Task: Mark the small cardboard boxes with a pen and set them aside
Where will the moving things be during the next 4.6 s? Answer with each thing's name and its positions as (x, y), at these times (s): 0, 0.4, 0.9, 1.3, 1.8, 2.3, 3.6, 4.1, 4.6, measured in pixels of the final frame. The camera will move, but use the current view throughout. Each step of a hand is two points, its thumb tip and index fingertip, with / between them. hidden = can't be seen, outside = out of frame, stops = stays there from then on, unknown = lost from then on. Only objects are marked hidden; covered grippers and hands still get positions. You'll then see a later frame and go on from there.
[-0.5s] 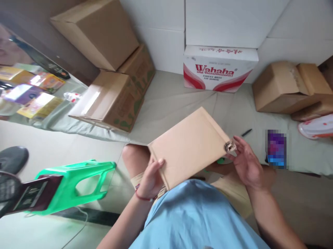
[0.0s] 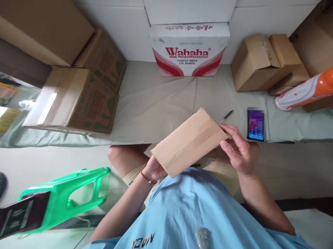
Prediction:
plain brown cardboard box: (189, 143) (185, 148) (204, 139) (204, 140) (207, 145) (196, 139) (183, 125) (184, 122) (182, 122)
black and white pen: (226, 116) (226, 116) (226, 116) (226, 116) (226, 116) (226, 116) (226, 116) (226, 116) (234, 117)
right hand: (221, 143)/(218, 128) (214, 176)/(207, 163) (240, 135)/(229, 130) (234, 141)/(232, 137) (250, 139)/(231, 135) (221, 154)/(223, 135) (205, 147)/(204, 132) (234, 126)/(229, 122) (235, 119)/(236, 119)

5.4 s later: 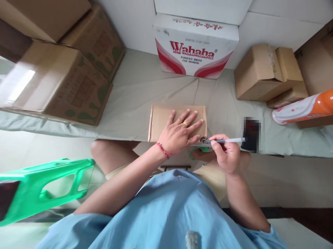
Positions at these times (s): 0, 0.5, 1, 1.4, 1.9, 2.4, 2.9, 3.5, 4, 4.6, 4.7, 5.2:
black and white pen: (226, 140) (224, 140) (222, 139) (218, 142) (216, 142) (214, 143) (215, 144) (215, 144) (235, 132) (210, 129) stops
right hand: (212, 141)/(209, 142) (211, 138)/(209, 139) (211, 138)/(209, 139) (212, 139)/(209, 141) (212, 140)/(209, 141) (214, 140)/(211, 140) (215, 140)/(211, 141) (210, 142)/(207, 142) (225, 132)/(226, 134) (244, 140)/(261, 139) (241, 142)/(261, 141) (241, 139)/(257, 140)

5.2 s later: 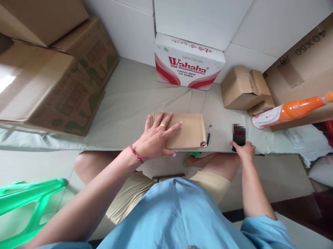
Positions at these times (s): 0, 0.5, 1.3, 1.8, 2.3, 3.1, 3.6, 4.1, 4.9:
plain brown cardboard box: (178, 131) (178, 131) (178, 131) (176, 130) (181, 131) (188, 133) (202, 160) (203, 146) (193, 120)
black smartphone: (239, 138) (236, 146) (211, 163) (208, 161) (232, 144) (230, 141) stops
left hand: (172, 153)/(178, 122) (179, 152)/(186, 124) (179, 149)/(185, 123) (178, 148)/(184, 122) (178, 149)/(181, 119) (182, 133)/(178, 119) (199, 167)/(191, 138) (196, 145)/(187, 134) (165, 137)/(160, 136)
right hand: (231, 142)/(243, 143) (229, 151)/(236, 146) (199, 173)/(218, 158) (198, 172)/(218, 157) (225, 149)/(236, 144) (223, 158)/(223, 136) (226, 167)/(209, 146) (225, 157)/(219, 142) (204, 140)/(221, 120)

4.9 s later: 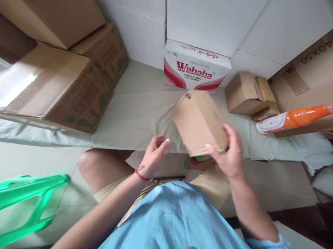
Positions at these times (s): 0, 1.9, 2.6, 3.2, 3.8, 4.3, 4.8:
plain brown cardboard box: (200, 123) (278, 74) stops
green-printed coconut cardboard box: (58, 89) (45, 102) (180, 153) (204, 155) (218, 149) (229, 163) (193, 148)
left hand: (171, 138)/(166, 137) (58, 130)/outside unknown
right hand: (209, 143)/(226, 124) (243, 157)/(243, 156) (213, 192)/(208, 175) (237, 151)/(226, 142) (235, 150)/(223, 143) (250, 176)/(232, 160) (230, 137)/(225, 126)

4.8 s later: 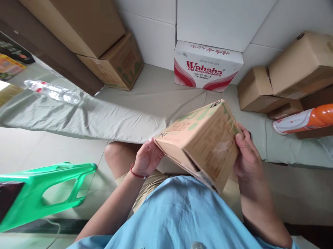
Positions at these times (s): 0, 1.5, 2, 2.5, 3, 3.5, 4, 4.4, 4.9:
black and white pen: hidden hidden (221, 137) (227, 131) (237, 121) (231, 119) (229, 120) stops
green-printed coconut cardboard box: (200, 144) hidden (184, 136) stops

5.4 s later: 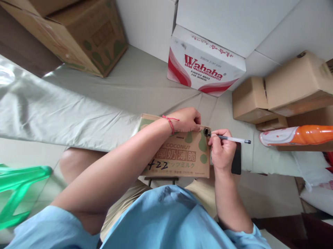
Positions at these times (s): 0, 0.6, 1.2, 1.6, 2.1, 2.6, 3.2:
black and white pen: (229, 138) (229, 138) (235, 139) (234, 138) (236, 135) (232, 132) (232, 131)
right hand: (213, 133)/(212, 135) (213, 133)/(213, 135) (218, 134)/(218, 135) (218, 134)/(218, 135) (219, 130)/(220, 132) (215, 127)/(215, 129) (216, 127)/(215, 129)

